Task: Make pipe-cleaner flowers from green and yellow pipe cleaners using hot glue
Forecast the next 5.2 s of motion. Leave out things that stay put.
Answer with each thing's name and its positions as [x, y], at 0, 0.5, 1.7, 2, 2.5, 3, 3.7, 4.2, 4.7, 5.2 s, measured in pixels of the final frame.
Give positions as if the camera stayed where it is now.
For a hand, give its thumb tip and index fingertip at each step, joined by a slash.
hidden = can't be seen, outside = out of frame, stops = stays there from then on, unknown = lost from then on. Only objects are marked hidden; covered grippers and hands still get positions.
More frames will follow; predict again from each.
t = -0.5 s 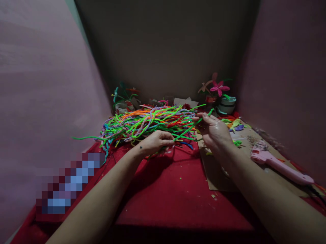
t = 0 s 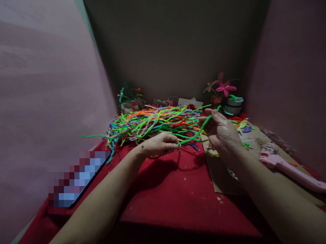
green pipe cleaner: [196, 135] [198, 126] [184, 138] [194, 133] [182, 144] [186, 135] [184, 144] [180, 141] [181, 138] [186, 148]
green pipe cleaner: hidden hidden [187, 132] [199, 125] [184, 132] [170, 118] [190, 142] [188, 136] [188, 133] [187, 133]
left hand: [181, 148]/[177, 151] [177, 146]/[175, 151] [174, 138]/[176, 140] [168, 140]/[168, 142] [183, 138]/[184, 136] [167, 124]/[164, 124] [185, 141]/[182, 145] [183, 137]/[182, 141] [181, 137]/[181, 139] [178, 139]/[179, 139]
right hand: [211, 109]/[207, 111] [196, 122]/[194, 123] [180, 135]/[179, 135] [199, 122]/[197, 123] [180, 135]/[182, 139] [186, 131]/[185, 130] [183, 134]/[181, 135] [182, 141]/[178, 132] [182, 137]/[178, 130] [180, 139]/[181, 133]

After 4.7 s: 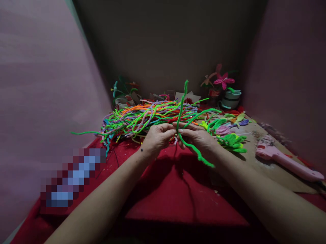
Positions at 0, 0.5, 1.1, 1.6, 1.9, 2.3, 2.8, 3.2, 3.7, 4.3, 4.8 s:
green pipe cleaner: [178, 133] [184, 143] [187, 142] [182, 138] [173, 135] [167, 136] [178, 152] [196, 155] [194, 151] [180, 152] [188, 156]
green pipe cleaner: [185, 127] [185, 127] [183, 127] [181, 127] [167, 118] [149, 112] [170, 120] [177, 129] [187, 121] [162, 127] [173, 134]
left hand: [179, 132]/[178, 133] [176, 134]/[177, 133] [178, 135]/[177, 136] [179, 133]/[180, 134] [170, 124]/[166, 132] [154, 114]/[148, 121] [174, 128]/[168, 134] [171, 135]/[169, 137] [147, 113]/[147, 116] [166, 117]/[168, 123] [151, 107]/[154, 110]
right hand: [179, 132]/[175, 124] [177, 133]/[179, 127] [177, 134]/[179, 139] [174, 136]/[181, 145] [172, 135]/[174, 143] [174, 146]/[167, 147] [175, 139]/[168, 143] [176, 139]/[177, 143] [183, 125]/[181, 129] [170, 145]/[173, 152] [172, 138]/[172, 145]

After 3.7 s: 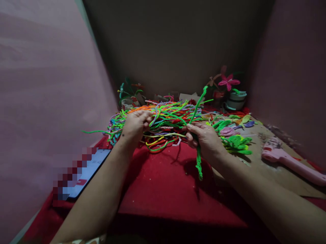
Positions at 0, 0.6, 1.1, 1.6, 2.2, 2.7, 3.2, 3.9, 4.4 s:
green pipe cleaner: [198, 150] [185, 151] [193, 155] [186, 150] [175, 144] [172, 138] [168, 139] [166, 136] [166, 130]
green pipe cleaner: [192, 121] [167, 126] [177, 133] [168, 119] [162, 117] [156, 114] [156, 114] [151, 114] [144, 113]
left hand: [153, 113]/[153, 116] [171, 117]/[173, 123] [157, 107]/[159, 110] [179, 126]/[177, 128] [172, 123]/[171, 129] [165, 118]/[161, 124] [167, 120]/[161, 126] [161, 118]/[155, 122] [157, 113]/[148, 120]
right hand: [187, 125]/[185, 129] [175, 144]/[178, 151] [177, 138]/[177, 144] [177, 137]/[176, 142] [177, 151]/[170, 147] [174, 146]/[171, 146] [173, 152]/[171, 151] [172, 150]/[167, 148] [179, 144]/[176, 136]

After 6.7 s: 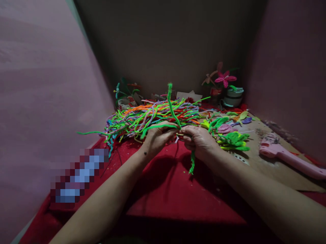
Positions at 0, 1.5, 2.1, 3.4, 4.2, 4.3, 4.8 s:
green pipe cleaner: [193, 153] [178, 134] [175, 134] [177, 133] [177, 154] [176, 157] [182, 157]
green pipe cleaner: [178, 123] [170, 125] [173, 129] [169, 120] [162, 125] [166, 123] [176, 147]
left hand: [179, 131]/[180, 131] [176, 132]/[173, 137] [173, 135]/[171, 142] [176, 129]/[172, 135] [169, 135]/[161, 140] [172, 139]/[169, 142] [173, 136]/[168, 141]
right hand: [181, 131]/[183, 133] [179, 134]/[181, 142] [178, 133]/[177, 139] [177, 132]/[177, 139] [176, 132]/[170, 132] [176, 133]/[166, 130] [176, 137]/[176, 142]

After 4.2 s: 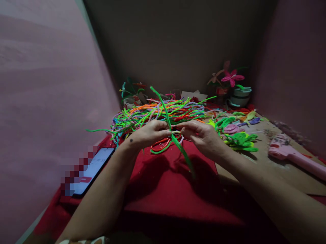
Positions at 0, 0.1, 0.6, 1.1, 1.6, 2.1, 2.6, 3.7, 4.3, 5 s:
green pipe cleaner: [183, 152] [183, 156] [188, 155] [187, 154] [189, 150] [189, 150] [181, 140] [176, 131] stops
green pipe cleaner: [169, 123] [172, 121] [182, 146] [183, 146] [181, 141] [186, 145] [179, 137] [174, 129] stops
left hand: [175, 133]/[167, 138] [178, 137]/[175, 141] [179, 134]/[174, 139] [178, 132]/[176, 135] [180, 129]/[177, 131] [180, 126]/[178, 127] [176, 123]/[174, 129] [173, 120]/[165, 127] [172, 120]/[161, 128] [165, 117]/[161, 123]
right hand: [183, 131]/[176, 130] [183, 132]/[173, 129] [182, 135]/[182, 140] [179, 138]/[178, 142] [179, 133]/[179, 138] [177, 136]/[177, 140] [178, 142]/[176, 145] [181, 137]/[179, 143] [181, 136]/[181, 144] [180, 137]/[181, 145]

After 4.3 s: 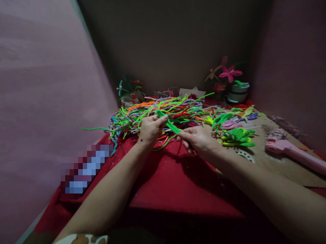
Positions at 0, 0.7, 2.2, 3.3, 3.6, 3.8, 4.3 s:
green pipe cleaner: [174, 127] [172, 127] [181, 132] [182, 131] [188, 125] [184, 122] [181, 131]
green pipe cleaner: [172, 127] [170, 126] [181, 132] [182, 131] [187, 126] [183, 123] [181, 131]
left hand: [169, 117]/[158, 126] [162, 114]/[158, 120] [178, 134]/[181, 140] [180, 137]/[180, 143] [183, 130]/[185, 132] [179, 127]/[181, 128] [178, 134]/[178, 137]
right hand: [179, 133]/[178, 141] [178, 134]/[178, 142] [180, 126]/[187, 138] [184, 131]/[183, 135] [188, 130]/[190, 130] [183, 130]/[185, 132] [187, 130]/[184, 133]

